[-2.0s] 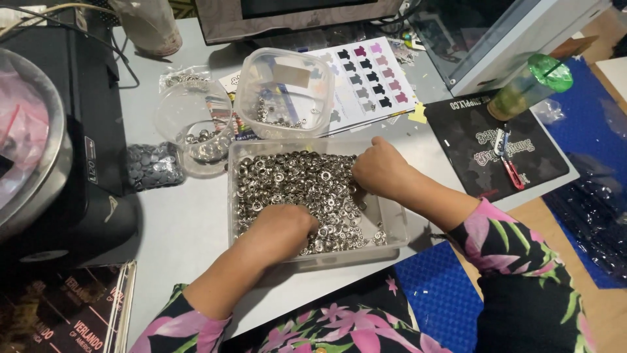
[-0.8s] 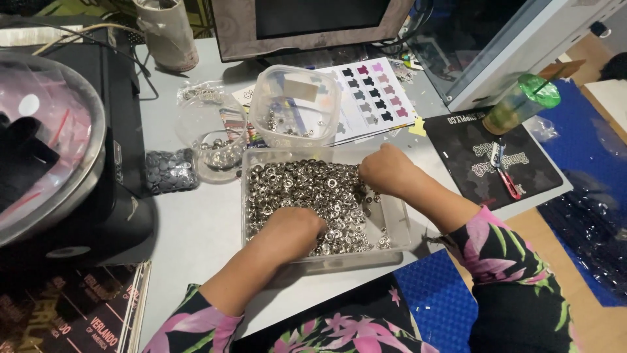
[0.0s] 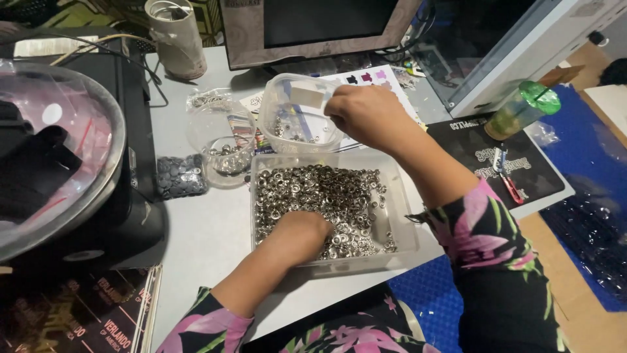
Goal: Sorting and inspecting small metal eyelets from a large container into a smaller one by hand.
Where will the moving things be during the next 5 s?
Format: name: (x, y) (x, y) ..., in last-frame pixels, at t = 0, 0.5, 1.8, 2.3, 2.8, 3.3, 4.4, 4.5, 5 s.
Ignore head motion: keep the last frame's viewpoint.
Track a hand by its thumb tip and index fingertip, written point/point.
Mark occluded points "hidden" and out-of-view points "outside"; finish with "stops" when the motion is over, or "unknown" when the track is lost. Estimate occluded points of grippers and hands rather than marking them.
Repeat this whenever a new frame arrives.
small silver metal eyelet: hidden hidden hidden hidden (362, 145) (340, 117) hidden hidden hidden
right hand: (336, 114)/(333, 119) (349, 123)/(346, 131) (374, 174)/(376, 180) (376, 175)/(378, 182) (372, 158)/(374, 157) (350, 122)/(347, 123) (390, 201)/(391, 208) (389, 206)/(389, 210) (387, 205)/(386, 211)

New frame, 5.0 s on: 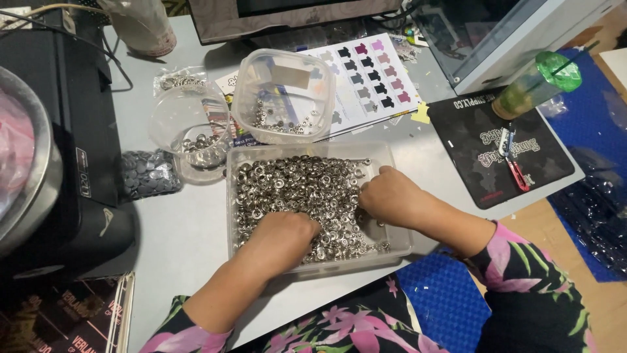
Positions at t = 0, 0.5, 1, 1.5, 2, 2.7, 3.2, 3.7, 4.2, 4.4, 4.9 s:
small silver metal eyelet: hidden hidden hidden hidden hidden hidden (363, 199) (321, 114) hidden hidden hidden
left hand: (302, 249)/(307, 239) (303, 248)/(307, 238) (297, 227)/(301, 224) (293, 217)/(294, 219) (293, 219)/(296, 221) stops
right hand: (378, 198)/(377, 204) (372, 204)/(371, 209) (377, 203)/(378, 207) (372, 170)/(371, 171) (372, 199)/(374, 205) (378, 200)/(381, 204) (378, 210)/(382, 214) (329, 118)/(331, 117) (368, 186)/(360, 185) (377, 242)/(368, 249) (370, 238)/(378, 240)

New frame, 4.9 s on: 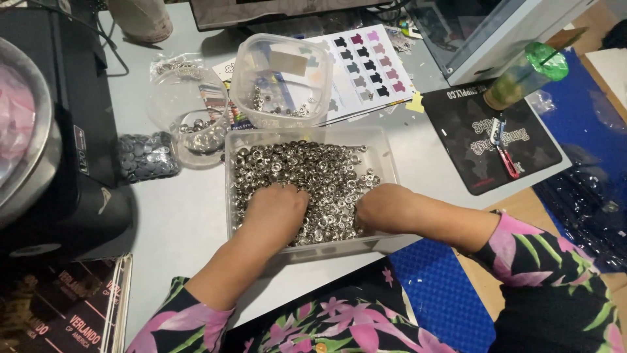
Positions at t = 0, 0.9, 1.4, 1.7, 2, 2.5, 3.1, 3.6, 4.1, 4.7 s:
small silver metal eyelet: hidden hidden hidden hidden hidden hidden hidden (362, 169) (344, 140) (327, 111)
left hand: (293, 208)/(294, 208) (292, 209)/(295, 208) (291, 209)/(294, 208) (291, 209)/(293, 208) (291, 206)/(295, 206) (289, 201)/(291, 206) (260, 195)/(270, 178) (275, 184)/(281, 193) (267, 187)/(271, 197) (274, 187)/(275, 196)
right hand: (365, 223)/(372, 226) (368, 174)/(370, 182) (368, 183)/(373, 184) (373, 186)/(373, 180) (349, 138)/(348, 145) (335, 124)/(340, 129) (375, 181)/(377, 187) (377, 180)/(379, 179) (360, 148)/(353, 148) (332, 113)/(327, 105)

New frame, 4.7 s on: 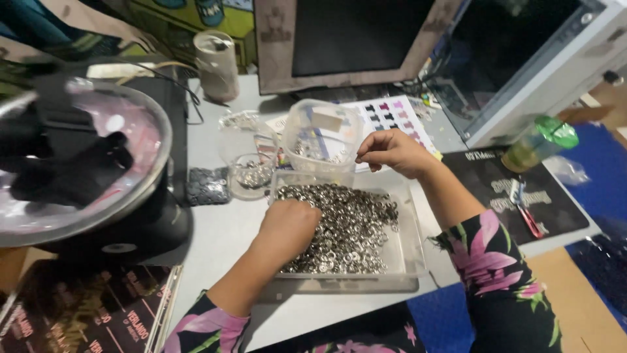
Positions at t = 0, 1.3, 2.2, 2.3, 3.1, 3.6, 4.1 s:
small silver metal eyelet: (358, 160) (342, 134) hidden hidden hidden hidden hidden
left hand: (308, 218)/(308, 227) (303, 218)/(303, 225) (311, 218)/(319, 207) (304, 216)/(311, 207) (308, 222)/(308, 227) (308, 215)/(312, 222) (318, 219)/(315, 221)
right hand: (361, 162)/(358, 154) (350, 140)/(343, 136) (395, 223)/(395, 228) (396, 223)/(397, 228) (348, 137)/(349, 137) (343, 140)/(343, 146) (346, 146)/(349, 149)

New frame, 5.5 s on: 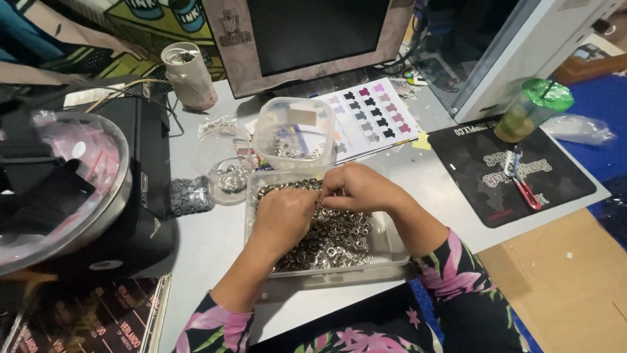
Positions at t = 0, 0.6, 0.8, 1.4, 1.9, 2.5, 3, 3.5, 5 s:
left hand: (311, 201)/(315, 201) (289, 176)/(294, 178) (267, 142)/(269, 141) (269, 147)/(271, 147) (271, 150)/(273, 149) (272, 151)/(273, 150) (272, 151)/(274, 149) (271, 149)/(273, 149) (286, 156)/(288, 152)
right hand: (324, 202)/(327, 203) (338, 179)/(333, 181) (344, 188)/(332, 187) (367, 179)/(355, 180) (354, 180)/(342, 175) (343, 187)/(342, 188) (369, 190)/(365, 194) (359, 203)/(358, 205) (364, 198)/(358, 204)

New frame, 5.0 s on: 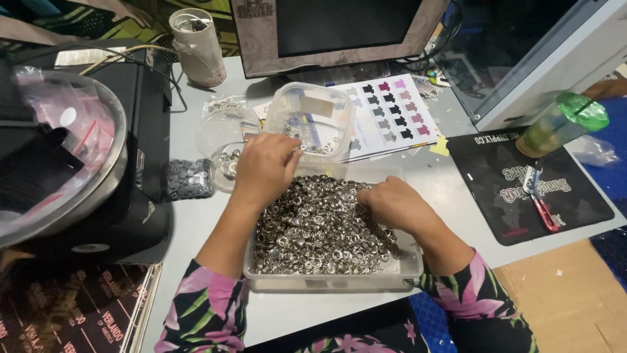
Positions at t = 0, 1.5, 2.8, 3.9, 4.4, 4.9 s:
small silver metal eyelet: hidden hidden (347, 188) (344, 182) (329, 197) hidden
left hand: (299, 153)/(302, 148) (296, 153)/(306, 150) (294, 194)/(297, 192) (295, 174)/(299, 161) (332, 203)/(325, 194) (250, 145)/(253, 146)
right hand: (376, 205)/(369, 211) (317, 195)/(310, 195) (352, 193)/(346, 192) (345, 190)/(347, 185) (336, 202)/(336, 197) (341, 203)/(335, 200)

